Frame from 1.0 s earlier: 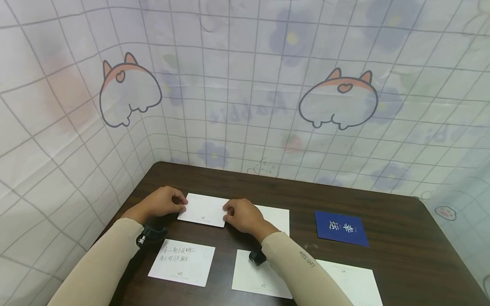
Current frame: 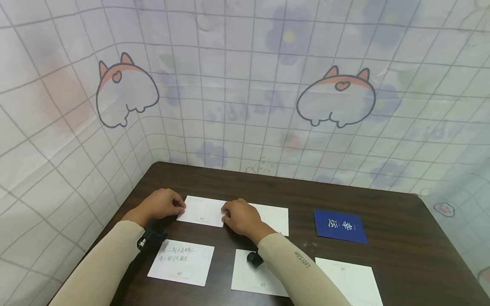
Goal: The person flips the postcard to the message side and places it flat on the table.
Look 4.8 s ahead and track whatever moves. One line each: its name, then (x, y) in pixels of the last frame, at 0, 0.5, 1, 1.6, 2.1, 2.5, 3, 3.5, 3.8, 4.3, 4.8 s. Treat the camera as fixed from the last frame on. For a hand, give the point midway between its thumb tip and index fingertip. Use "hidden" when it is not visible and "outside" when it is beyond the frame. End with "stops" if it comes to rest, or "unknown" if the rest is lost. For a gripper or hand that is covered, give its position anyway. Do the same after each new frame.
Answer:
left hand: (186, 208) (193, 203) (214, 198) (233, 202) (252, 206) (265, 210) (280, 213) (293, 216) (300, 218) (309, 223) (311, 225)
right hand: (223, 212) (226, 207) (236, 207) (258, 206) (281, 209) (298, 211) (315, 212) (329, 216) (336, 218) (348, 218) (349, 220)

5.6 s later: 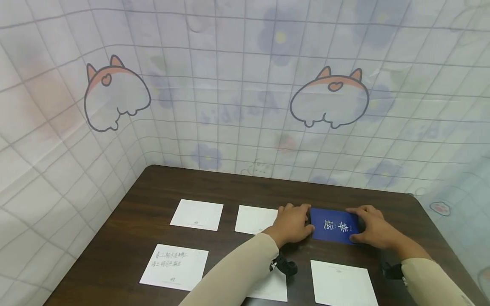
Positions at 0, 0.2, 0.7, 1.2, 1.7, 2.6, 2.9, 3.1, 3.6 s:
left hand: (309, 214) (310, 214) (310, 215) (311, 211) (313, 215) (311, 214) (311, 217) (311, 219) (311, 224)
right hand: (343, 221) (343, 221) (343, 220) (352, 215) (355, 222) (357, 221) (353, 222) (351, 224) (349, 229)

